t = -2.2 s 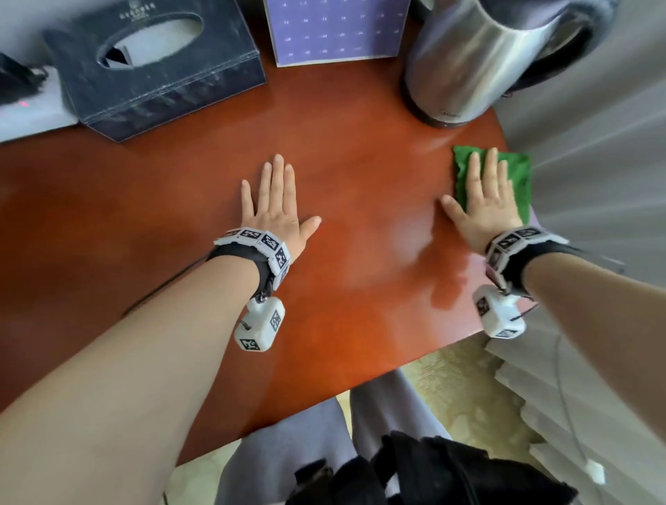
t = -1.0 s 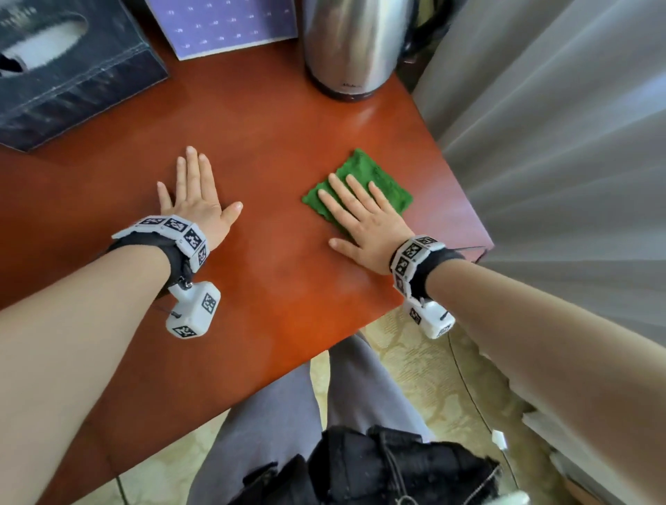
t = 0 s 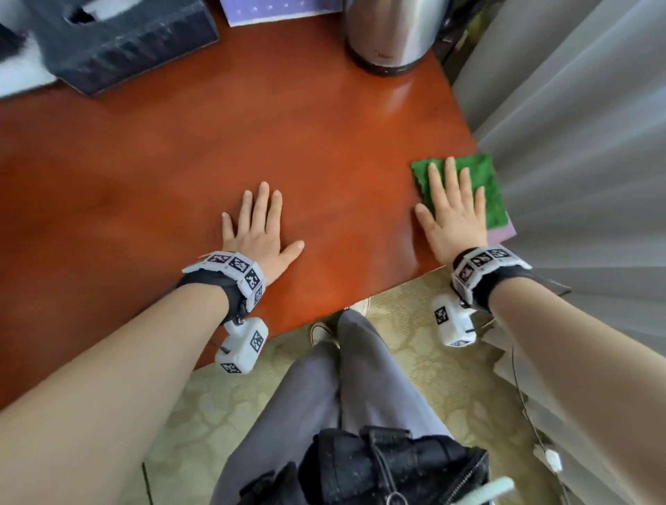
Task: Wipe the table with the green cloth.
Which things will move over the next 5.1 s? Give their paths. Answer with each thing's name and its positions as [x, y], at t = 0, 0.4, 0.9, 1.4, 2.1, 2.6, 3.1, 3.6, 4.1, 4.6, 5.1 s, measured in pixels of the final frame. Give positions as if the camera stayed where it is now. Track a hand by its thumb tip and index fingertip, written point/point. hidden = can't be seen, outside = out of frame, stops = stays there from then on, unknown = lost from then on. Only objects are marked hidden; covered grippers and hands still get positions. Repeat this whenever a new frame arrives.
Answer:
green cloth: [459, 194] [347, 251] [445, 238] [453, 217] [445, 203] [370, 155] [354, 141] [304, 156] [350, 137] [329, 143] [321, 92]
steel electric kettle with black handle: [395, 27] [395, 27] [395, 27] [395, 27] [395, 27] [395, 27] [395, 27] [395, 27] [395, 27] [395, 27] outside
left hand: [301, 239]/[275, 192] [306, 279]/[280, 229] [319, 312]/[284, 258] [353, 310]/[289, 262] [365, 305]/[339, 267] [248, 187]/[229, 154] [259, 209]/[229, 165] [272, 210]/[233, 168] [275, 203]/[234, 168] [382, 165]/[348, 130] [380, 125]/[340, 83]
right hand: [417, 207]/[432, 167] [321, 291]/[316, 241] [405, 257]/[419, 209] [423, 242]/[419, 197] [405, 235]/[412, 185] [334, 190]/[339, 139] [335, 179]/[324, 130] [290, 193]/[269, 156] [314, 176]/[313, 128] [474, 60]/[475, 46] outside

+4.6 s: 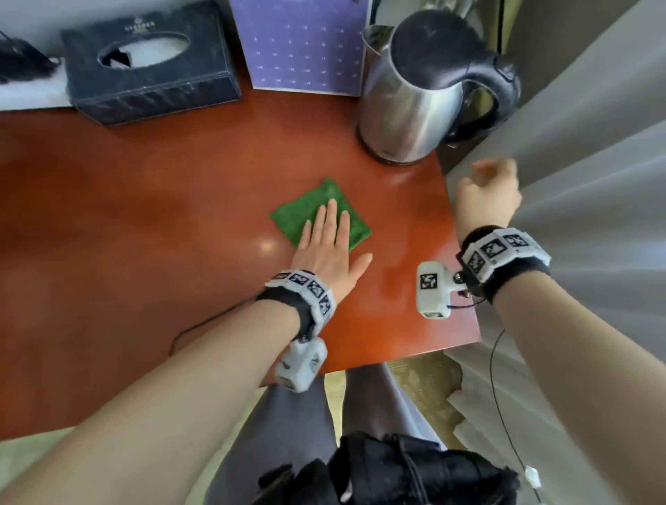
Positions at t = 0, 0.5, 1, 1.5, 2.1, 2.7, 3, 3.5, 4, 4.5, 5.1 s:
green cloth: [322, 221] [324, 169] [348, 133] [390, 129] [398, 128] [425, 163] [430, 191] [396, 148] [382, 193] [379, 231] [382, 231]
steel electric kettle with black handle: [426, 90] [421, 91] [479, 80] [516, 80] [528, 77] [537, 75] [535, 74] [511, 72] [489, 78] [427, 82] [421, 110]
left hand: [366, 253]/[342, 211] [373, 210]/[345, 162] [398, 190]/[371, 131] [429, 185]/[415, 132] [426, 187]/[421, 128] [441, 216]/[447, 169] [447, 257]/[451, 201] [424, 191]/[419, 150] [404, 254]/[404, 198] [393, 296]/[398, 236] [353, 271]/[330, 222]
right hand: [466, 183]/[470, 167] [472, 107]/[475, 116] [534, 108]/[520, 117] [565, 120]/[551, 127] [570, 128]/[555, 135] [575, 133]/[562, 135] [576, 128]/[558, 136] [564, 112]/[544, 127] [540, 121]/[524, 131] [479, 115]/[477, 120] [370, 256]/[364, 219]

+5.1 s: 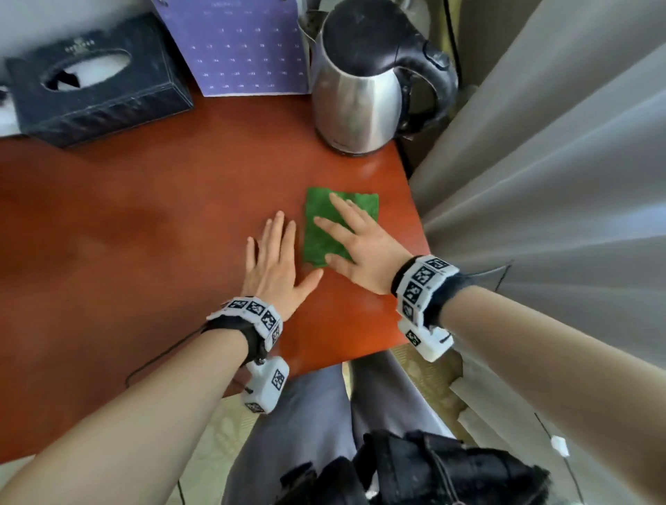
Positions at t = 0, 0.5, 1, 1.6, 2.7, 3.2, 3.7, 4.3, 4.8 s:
green cloth: [341, 228] [407, 237] [381, 325] [417, 316] [387, 294] [319, 327] [315, 345] [305, 336] [294, 330]
left hand: [319, 271]/[291, 223] [314, 297]/[290, 251] [305, 361]/[290, 312] [303, 366]/[288, 318] [295, 351]/[290, 315] [291, 346]/[269, 314] [355, 373]/[333, 322] [341, 357]/[322, 314] [337, 347]/[310, 303]
right hand: [331, 254]/[323, 218] [397, 277]/[392, 235] [349, 367]/[362, 317] [371, 336]/[396, 299] [374, 315]/[362, 282] [319, 353]/[297, 313] [366, 325]/[372, 275] [357, 336]/[371, 273] [350, 343]/[374, 275]

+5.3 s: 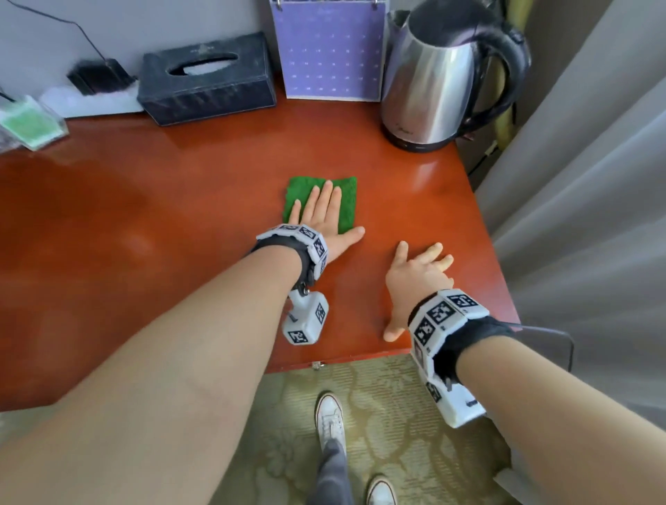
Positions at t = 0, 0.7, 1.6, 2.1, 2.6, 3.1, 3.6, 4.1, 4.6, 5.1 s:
green cloth: [321, 206] [324, 230] [324, 187] [327, 126] [241, 142] [285, 160] [184, 211] [261, 283] [246, 275] [255, 324]
left hand: [359, 231]/[337, 191] [366, 264]/[344, 214] [347, 210]/[342, 170] [347, 150]/[343, 115] [263, 158]/[254, 125] [309, 181]/[302, 144] [210, 230]/[197, 194] [283, 312]/[284, 266] [280, 288]/[258, 249] [286, 340]/[275, 296]
right hand: [401, 277]/[407, 241] [391, 329]/[404, 241] [354, 230]/[370, 157] [357, 231]/[371, 157] [360, 231]/[371, 154] [356, 231]/[369, 157] [342, 253]/[342, 210] [343, 251]/[341, 213] [384, 286]/[373, 245] [388, 293]/[385, 254]

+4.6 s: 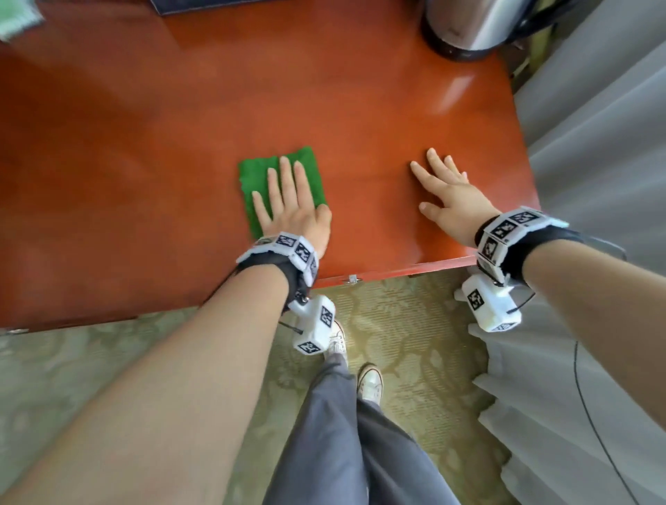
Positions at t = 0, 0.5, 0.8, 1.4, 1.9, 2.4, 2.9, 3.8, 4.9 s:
green cloth: [283, 192] [298, 239] [217, 253] [352, 233] [302, 220] [216, 165] [207, 185] [235, 121] [191, 64]
left hand: [318, 205]/[294, 163] [329, 254]/[316, 211] [255, 258]/[224, 226] [382, 255]/[376, 211] [333, 235]/[322, 192] [248, 182]/[234, 140] [240, 205]/[224, 161] [265, 145]/[254, 102] [219, 84]/[207, 44]
right hand: [423, 204]/[414, 161] [427, 211]/[425, 172] [427, 223]/[431, 183] [427, 229]/[431, 187] [391, 264]/[417, 217] [316, 256]/[329, 204] [284, 214]/[289, 171] [295, 179]/[298, 136] [322, 109]/[317, 68]

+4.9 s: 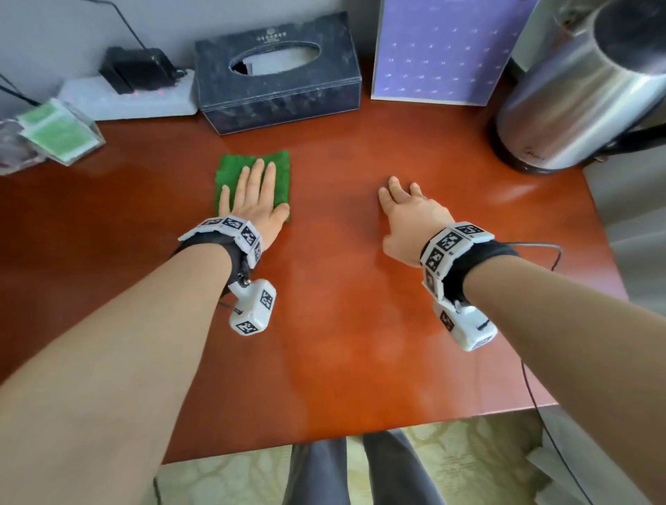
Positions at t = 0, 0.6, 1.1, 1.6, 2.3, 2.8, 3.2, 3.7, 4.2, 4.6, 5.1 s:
green cloth: [253, 186] [305, 164] [156, 183] [247, 181] [201, 256] [187, 251] [171, 162] [173, 145] [176, 160] [171, 145] [175, 143]
left hand: [280, 204]/[268, 165] [333, 190]/[326, 146] [188, 196]/[162, 163] [277, 202]/[262, 159] [232, 274]/[217, 229] [219, 268]/[203, 222] [198, 186]/[188, 141] [199, 169]/[191, 124] [202, 182]/[193, 137] [202, 160]/[184, 120] [211, 158]/[190, 120]
right hand: [393, 236]/[383, 188] [374, 235]/[385, 187] [368, 230]/[381, 200] [356, 228]/[379, 205] [345, 311]/[362, 257] [266, 251]/[264, 205] [239, 218]/[247, 176] [236, 223]/[249, 176] [236, 224]/[247, 175] [235, 225]/[247, 175] [233, 231]/[247, 176]

